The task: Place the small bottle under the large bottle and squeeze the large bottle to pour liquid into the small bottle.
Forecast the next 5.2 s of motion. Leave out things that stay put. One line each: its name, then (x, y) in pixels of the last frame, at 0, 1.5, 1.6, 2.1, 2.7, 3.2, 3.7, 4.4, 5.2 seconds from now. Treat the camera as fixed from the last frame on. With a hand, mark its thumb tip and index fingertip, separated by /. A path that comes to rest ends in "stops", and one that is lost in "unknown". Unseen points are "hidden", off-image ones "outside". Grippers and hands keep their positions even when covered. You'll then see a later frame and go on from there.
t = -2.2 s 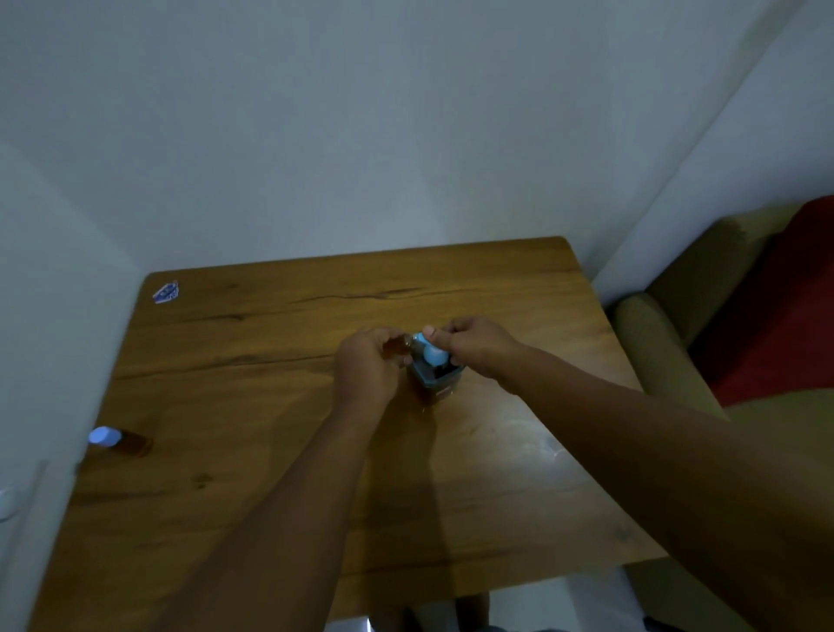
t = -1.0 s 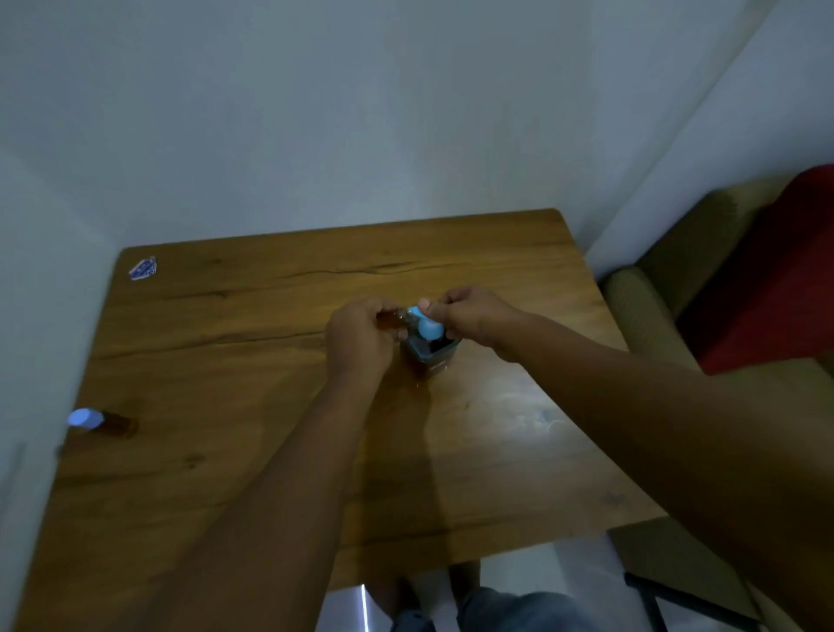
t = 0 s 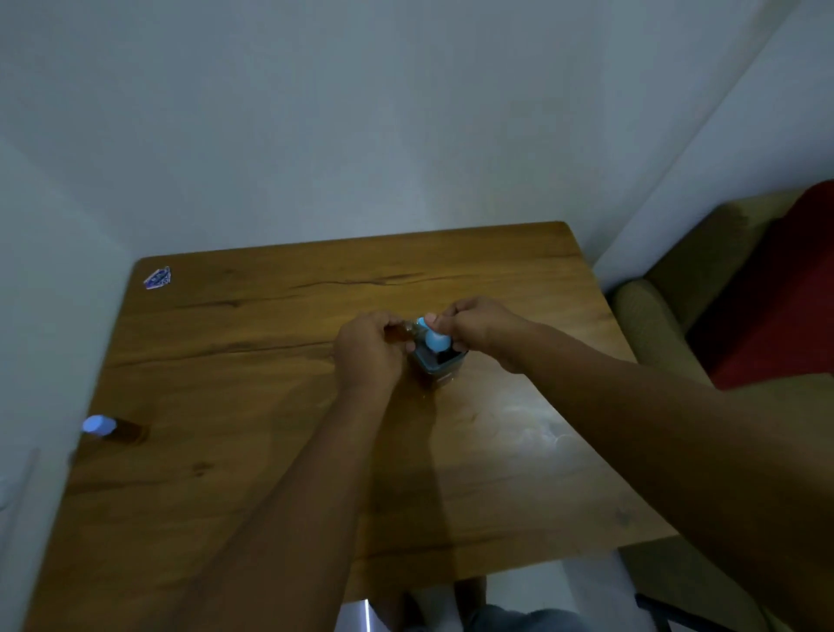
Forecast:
left hand: (411, 345)/(406, 325) (409, 343)/(407, 325) (408, 341)/(408, 328) (406, 332)/(408, 336) (404, 334)/(409, 332) (409, 328)/(411, 329) (408, 334)/(410, 329) (408, 340)/(411, 325) (413, 342)/(408, 320)

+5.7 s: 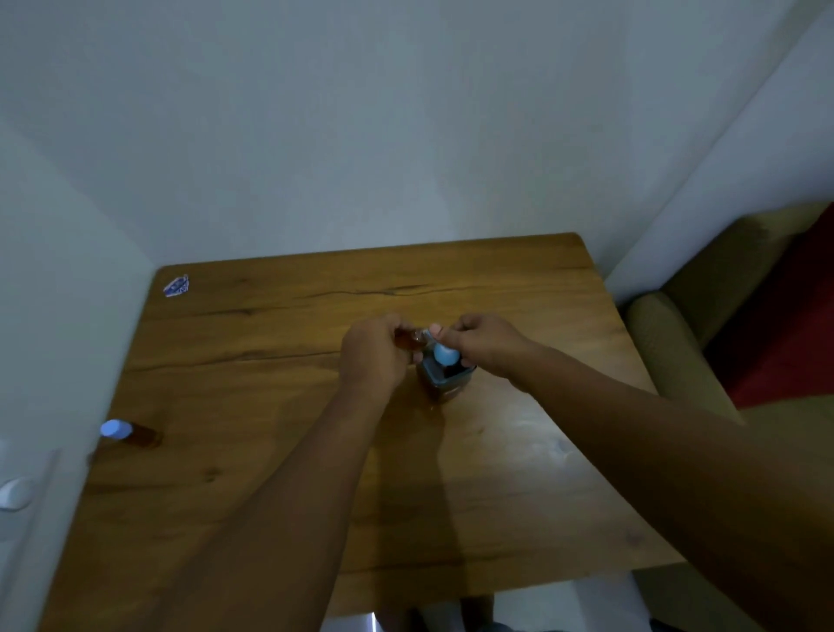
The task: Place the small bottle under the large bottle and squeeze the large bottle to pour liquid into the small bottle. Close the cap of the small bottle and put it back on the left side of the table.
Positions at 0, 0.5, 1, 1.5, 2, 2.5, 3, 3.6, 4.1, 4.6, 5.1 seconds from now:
small bottle of amber liquid: (409, 339) (410, 336) (410, 339) (410, 338) (410, 339) (411, 339) (411, 337) (413, 338) (412, 339) (405, 340) (316, 400)
left hand: (420, 353)/(415, 332) (421, 351)/(418, 331) (422, 355)/(417, 333) (422, 354)/(419, 333) (421, 355)/(418, 332) (423, 354)/(420, 333) (419, 351)/(420, 331) (422, 354)/(419, 330) (423, 355)/(420, 332) (416, 360)/(411, 338) (338, 413)/(320, 392)
right hand: (430, 323)/(446, 338) (431, 324)/(446, 338) (433, 330)/(447, 342) (432, 328)/(447, 341) (431, 327)/(447, 341) (431, 327)/(445, 340) (431, 325)/(445, 340) (432, 326)/(449, 339) (432, 328)/(447, 343) (427, 334)/(452, 315) (357, 406)/(349, 377)

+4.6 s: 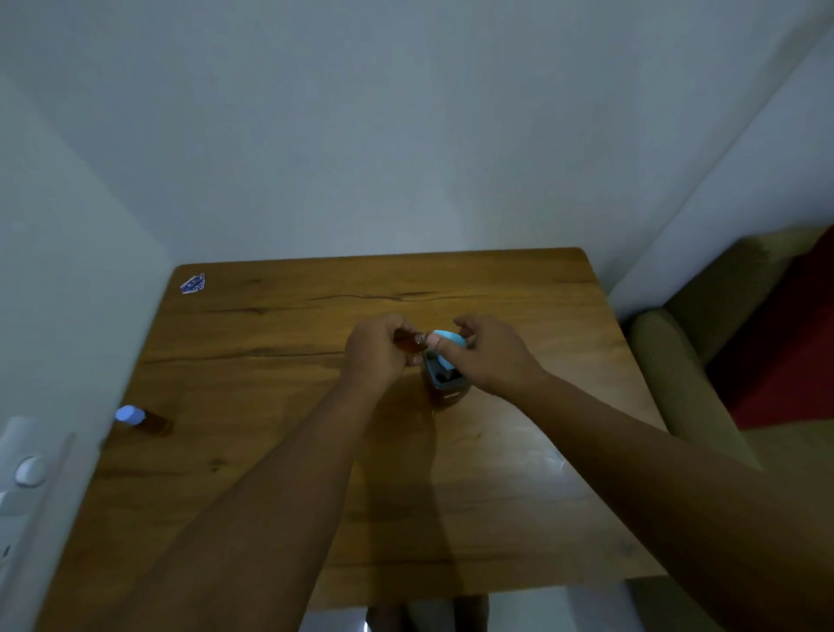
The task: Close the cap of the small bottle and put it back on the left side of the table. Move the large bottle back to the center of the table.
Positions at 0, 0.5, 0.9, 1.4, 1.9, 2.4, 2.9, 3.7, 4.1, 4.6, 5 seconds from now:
small bottle of amber liquid: (409, 341) (322, 396) (303, 405) (303, 383) (294, 376) (272, 384) (234, 387) (169, 382) stops
small pale blue bottle cap: hidden (363, 394) (329, 368) (303, 371) (290, 367) (272, 365) (229, 365) (155, 370) stops
left hand: (420, 361)/(416, 339) (342, 409)/(326, 388) (320, 416)/(312, 397) (326, 387)/(306, 371) (317, 385)/(295, 362) (298, 390)/(286, 371) (250, 388)/(239, 371) (196, 423)/(178, 407) (199, 423)/(168, 404) (350, 318)/(317, 282) (467, 405)/(439, 315)
right hand: (431, 334)/(456, 319) (360, 404)/(354, 376) (328, 376)/(321, 354) (318, 374)/(290, 372) (302, 394)/(267, 353) (273, 379)/(279, 357) (225, 381)/(239, 379) (167, 389)/(164, 378) (165, 397)/(166, 360) (338, 292)/(321, 267) (465, 388)/(443, 340)

